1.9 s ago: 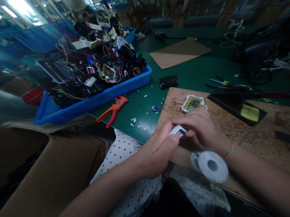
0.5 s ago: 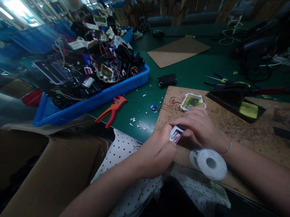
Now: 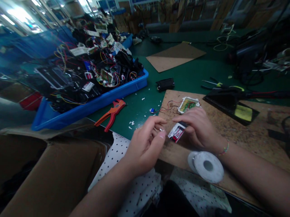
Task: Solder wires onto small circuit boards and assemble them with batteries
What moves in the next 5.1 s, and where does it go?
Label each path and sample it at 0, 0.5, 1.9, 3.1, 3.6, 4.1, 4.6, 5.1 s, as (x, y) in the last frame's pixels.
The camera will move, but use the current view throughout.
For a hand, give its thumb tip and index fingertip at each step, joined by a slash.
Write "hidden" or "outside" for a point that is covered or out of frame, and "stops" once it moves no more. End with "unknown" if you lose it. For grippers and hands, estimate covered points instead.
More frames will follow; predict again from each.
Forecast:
white, red and black battery: (177, 132) (175, 132) (168, 139) stops
small blue cylindrical cell: (153, 111) (153, 111) (151, 111) (170, 121) (172, 120) (172, 121) (174, 121) (175, 122)
left hand: (163, 131)/(167, 127) (167, 137)/(168, 134) (151, 111)/(151, 110) (169, 116)/(171, 127) (148, 116)/(147, 125) (177, 126)/(175, 119) (178, 123)/(177, 122) (174, 128)/(176, 122)
right hand: (187, 133)/(174, 121) (185, 134)/(174, 122) (175, 128)/(168, 122) (175, 126)/(170, 116) (178, 124)/(175, 120) (178, 125)/(175, 122) (179, 124)/(178, 124) (180, 125)/(177, 125)

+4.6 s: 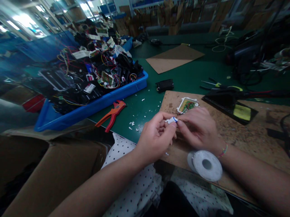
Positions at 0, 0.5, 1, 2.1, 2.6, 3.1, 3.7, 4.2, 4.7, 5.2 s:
left hand: (176, 123)/(175, 122) (173, 127)/(174, 122) (177, 122)/(176, 122) (176, 123)/(177, 122) (172, 120)/(177, 120) (171, 125)/(177, 121) (174, 124)/(175, 122) (176, 124)/(170, 124) (169, 122)/(171, 123) (167, 126)/(171, 124)
right hand: (178, 124)/(176, 124) (179, 125)/(176, 124) (179, 124)/(176, 124) (179, 126)/(175, 124) (180, 125)/(176, 123) (180, 126)/(176, 124) stops

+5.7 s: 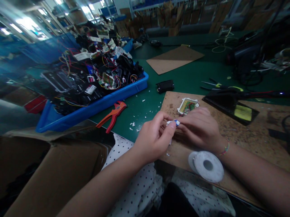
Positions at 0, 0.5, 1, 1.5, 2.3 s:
small blue cylindrical cell: (175, 123) (174, 124) (178, 117) (177, 120) (178, 116)
left hand: (175, 123)/(173, 123) (169, 124)/(168, 131) (170, 117)/(174, 126) (171, 124)/(171, 131) (155, 115)/(155, 123)

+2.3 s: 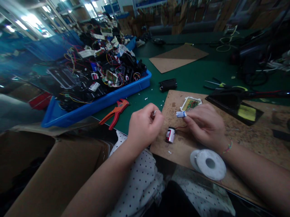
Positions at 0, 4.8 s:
left hand: (158, 112)/(157, 120) outside

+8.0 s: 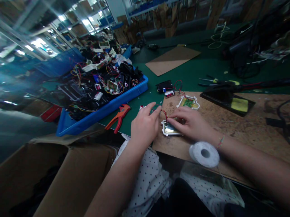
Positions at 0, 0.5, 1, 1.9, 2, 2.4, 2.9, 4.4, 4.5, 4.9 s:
left hand: (158, 116)/(161, 108) (172, 119)/(174, 112) (171, 119)/(169, 120) (168, 120)/(171, 113) (168, 120)/(172, 114) (169, 122)/(173, 115) (169, 122)/(173, 114) (171, 121)/(174, 118) (171, 122)/(174, 119) (170, 120)/(170, 122)
right hand: (170, 122)/(169, 121) (177, 119)/(173, 121) (175, 121)/(172, 123) (174, 119)/(172, 122) (174, 119)/(171, 122) (174, 120)/(169, 119) (174, 120)/(170, 119) (174, 121)/(171, 121) stops

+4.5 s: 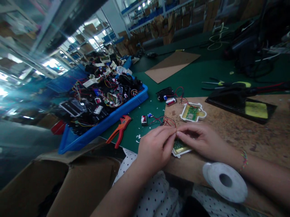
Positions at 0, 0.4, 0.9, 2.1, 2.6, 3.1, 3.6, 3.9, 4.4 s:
white-framed green circuit board with wired batteries: (181, 146) (179, 146) (180, 146) (180, 145) (177, 145) (176, 147) stops
orange and red wire stripper: (121, 129) (121, 129) (121, 129) (119, 129) (119, 131) (160, 154) (163, 155) (163, 155) (161, 155)
left hand: (174, 136)/(178, 133) (173, 134)/(174, 135) (174, 129)/(173, 133) (121, 140)/(111, 136) (130, 155)/(128, 139) (166, 191)/(176, 167) (164, 182)/(175, 173) (165, 181)/(173, 175) (163, 180)/(170, 181)
right hand: (178, 136)/(174, 135) (177, 137)/(174, 137) (178, 134)/(176, 137) (178, 135)/(176, 135) (179, 138)/(176, 136) (178, 140)/(174, 137) (179, 141)/(174, 138) (180, 142)/(175, 139) (179, 143)/(174, 141)

